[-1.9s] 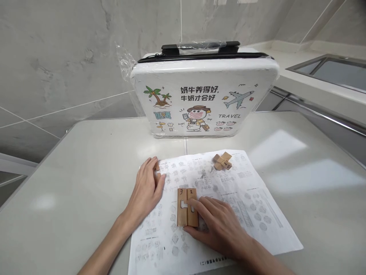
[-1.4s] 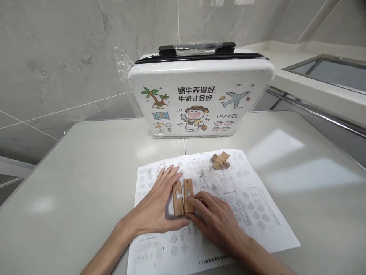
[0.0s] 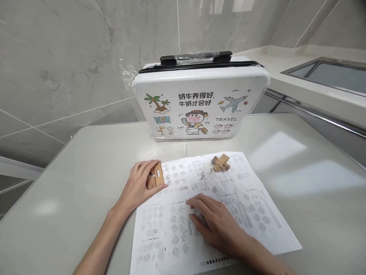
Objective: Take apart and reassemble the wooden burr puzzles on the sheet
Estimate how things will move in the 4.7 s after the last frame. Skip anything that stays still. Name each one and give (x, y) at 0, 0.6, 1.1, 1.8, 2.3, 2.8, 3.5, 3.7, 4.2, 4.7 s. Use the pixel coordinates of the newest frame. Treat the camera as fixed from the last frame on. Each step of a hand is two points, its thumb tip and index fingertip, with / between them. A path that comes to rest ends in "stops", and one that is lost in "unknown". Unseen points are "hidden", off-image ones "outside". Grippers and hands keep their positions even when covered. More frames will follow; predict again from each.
small light wooden burr puzzle: (221, 163) (221, 163) (221, 163) (221, 163) (219, 166) (194, 192) (190, 213) (191, 211) (191, 205) (181, 192)
left hand: (167, 184)/(159, 161) (167, 186)/(162, 162) (169, 188)/(163, 163) (168, 188)/(162, 163) (169, 188)/(163, 164) (192, 219)/(186, 177) (198, 243)/(199, 198) (200, 239)/(198, 199) (201, 220)/(198, 200) (185, 197)/(188, 189)
right hand: (195, 215)/(187, 207) (194, 219)/(184, 214) (194, 217)/(185, 212) (222, 175)/(227, 171) (221, 173)/(222, 166) (207, 197)/(206, 200) (196, 217)/(194, 219) (198, 213)/(198, 210) (196, 216)/(195, 193) (203, 209)/(200, 187)

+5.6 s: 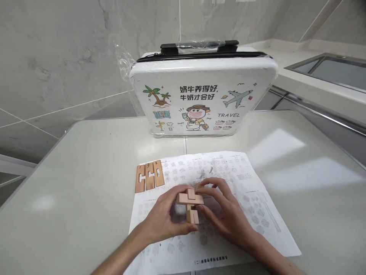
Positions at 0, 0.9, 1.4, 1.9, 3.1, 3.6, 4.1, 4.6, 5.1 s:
small light wooden burr puzzle: (190, 204) (196, 196) (195, 196) (193, 197) (170, 168) stops
left hand: (200, 229)/(192, 191) (190, 211)/(190, 185) (192, 213)/(191, 184) (197, 216)/(198, 183) (179, 176)/(174, 155) (136, 159)/(135, 155) (132, 159)/(131, 159) (133, 159)/(132, 160) (136, 160)/(135, 160)
right hand: (202, 203)/(197, 194) (216, 188)/(220, 191) (207, 199)/(212, 200) (203, 207)/(206, 205) (204, 196)/(205, 202) stops

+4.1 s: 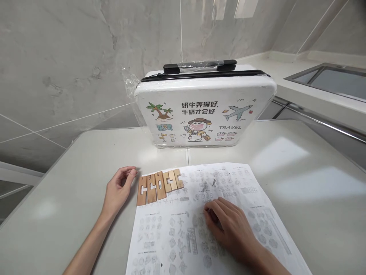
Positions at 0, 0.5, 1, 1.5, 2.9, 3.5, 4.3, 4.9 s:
dark flat-slat wooden burr puzzle: (151, 189) (151, 189) (151, 189) (156, 186) (232, 226) (237, 200) (240, 199) (246, 208)
left hand: (136, 170)/(135, 170) (137, 171)/(136, 171) (140, 172)/(139, 171) (164, 202)/(158, 173) (230, 247)/(232, 189) (217, 200)/(204, 211) (229, 210)/(217, 235) (212, 197)/(197, 210)
right hand: (209, 210)/(207, 216) (209, 210)/(207, 216) (209, 209)/(208, 215) (209, 209)/(208, 215) (224, 190)/(201, 193) (241, 180)/(215, 175) (243, 178)/(225, 169) (238, 179)/(219, 171)

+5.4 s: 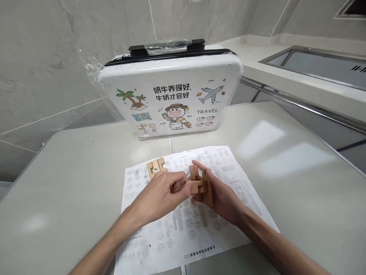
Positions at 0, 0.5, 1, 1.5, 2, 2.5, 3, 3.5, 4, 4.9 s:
dark flat-slat wooden burr puzzle: (201, 186) (202, 176) (199, 176) (191, 183) (192, 187) (191, 184) (187, 191) (186, 189) (179, 180) (176, 180)
left hand: (191, 183)/(174, 196) (190, 172)/(178, 191) (184, 173)/(180, 190) (176, 183)/(181, 194) (178, 188)/(185, 197) (175, 186)/(184, 191) (179, 189)/(186, 197) (183, 192)/(190, 194) (177, 187)/(185, 186) (178, 187)/(184, 189)
right hand: (206, 167)/(193, 160) (211, 164)/(196, 159) (203, 176)/(188, 170) (197, 190)/(198, 200) (200, 192)/(206, 204) (197, 189)/(206, 201) (190, 196)/(200, 211) (190, 195)/(201, 208) (194, 186)/(188, 180) (200, 182)/(196, 166)

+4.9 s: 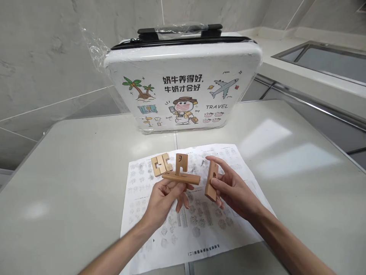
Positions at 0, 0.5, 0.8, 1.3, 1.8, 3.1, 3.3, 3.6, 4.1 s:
dark flat-slat wooden burr puzzle: (182, 176) (182, 174) (189, 178) (192, 184) (197, 194) (228, 150) stops
left hand: (185, 182)/(189, 185) (183, 179)/(190, 186) (187, 184)/(192, 193) (193, 192)/(205, 198) (203, 205)/(212, 212) (204, 207)/(209, 207) (204, 208)/(208, 208) (202, 208)/(206, 212) (172, 175)/(161, 155)
right hand: (209, 179)/(203, 162) (214, 171)/(206, 169) (212, 175)/(208, 173) (206, 180)/(202, 177) (203, 184)/(202, 185) (236, 149)/(239, 150) (237, 148)/(239, 149) (238, 148)/(240, 149) (236, 159)/(242, 164)

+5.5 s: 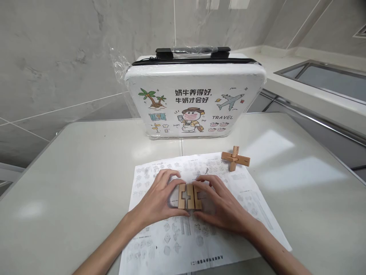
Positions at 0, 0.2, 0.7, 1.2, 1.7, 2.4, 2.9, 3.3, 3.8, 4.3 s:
small light wooden burr puzzle: (190, 196) (189, 196) (192, 193) (193, 188) (190, 197) (190, 195) (190, 197) (186, 188) stops
left hand: (190, 215)/(188, 184) (190, 215)/(188, 183) (189, 207)/(186, 178) (189, 202)/(185, 175) (198, 218)/(194, 183) (197, 218)/(193, 185) (197, 220)/(193, 186) (194, 204)/(186, 178) (195, 202)/(186, 177) (195, 201)/(185, 176)
right hand: (198, 209)/(192, 185) (194, 208)/(189, 184) (200, 206)/(201, 184) (205, 197)/(206, 194) (203, 201)/(198, 197) (202, 197)/(199, 190) (202, 197)/(197, 192) (192, 201)/(200, 194) (196, 193)/(196, 179) (204, 185)/(201, 173)

